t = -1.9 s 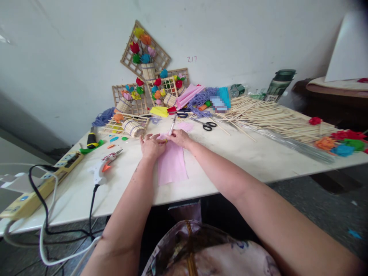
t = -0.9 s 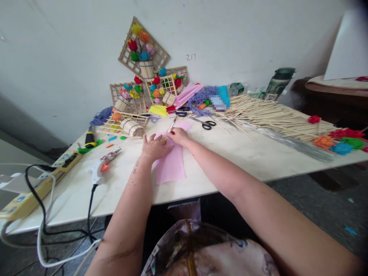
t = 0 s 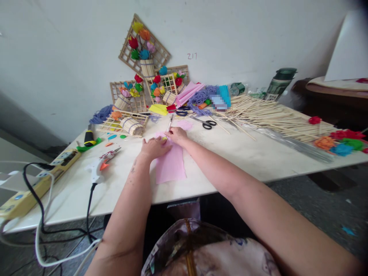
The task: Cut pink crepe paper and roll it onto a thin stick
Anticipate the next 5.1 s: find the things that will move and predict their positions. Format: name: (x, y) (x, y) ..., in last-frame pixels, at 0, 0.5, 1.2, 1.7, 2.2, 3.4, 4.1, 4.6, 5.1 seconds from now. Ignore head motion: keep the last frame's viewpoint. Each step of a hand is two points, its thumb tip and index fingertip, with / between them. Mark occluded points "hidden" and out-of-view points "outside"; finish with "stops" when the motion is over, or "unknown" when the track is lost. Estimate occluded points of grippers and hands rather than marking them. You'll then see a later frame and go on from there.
white pen: (170, 123) (169, 123) (169, 123) (170, 122) (170, 122) (170, 116) (168, 122) stops

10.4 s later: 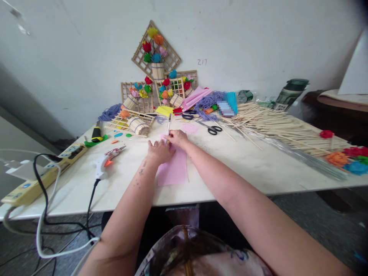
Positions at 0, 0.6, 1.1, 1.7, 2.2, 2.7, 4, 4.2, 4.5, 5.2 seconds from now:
left hand: (175, 149)/(169, 143) (175, 149)/(170, 144) (175, 149)/(170, 145) (175, 148)/(171, 144) (170, 145)/(167, 141) stops

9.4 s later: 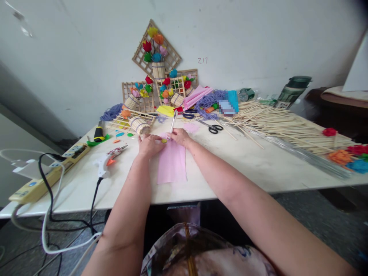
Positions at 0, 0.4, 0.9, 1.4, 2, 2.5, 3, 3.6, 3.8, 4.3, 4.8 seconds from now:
white pen: (173, 122) (172, 123) (173, 123) (172, 123) (172, 124) (172, 124) (175, 125) (174, 125) (172, 124) (168, 125) (164, 124)
left hand: (166, 144)/(162, 140) (162, 142)/(161, 140) (161, 142)/(161, 140) (161, 142)/(162, 139) (159, 143)/(162, 138) (159, 143)/(160, 138) (166, 145)/(165, 142) (167, 147)/(166, 142) (168, 146)/(166, 142) (171, 148)/(165, 143) (173, 150)/(163, 140)
right hand: (167, 135)/(168, 136) (166, 136)/(166, 138) (167, 135)/(167, 137) (166, 135)/(167, 138) (165, 136)/(166, 138) (166, 135)/(167, 137) (166, 134)/(167, 135) (165, 133)/(165, 135) (164, 133)/(165, 136) (161, 134)/(162, 135) (159, 136)/(162, 137)

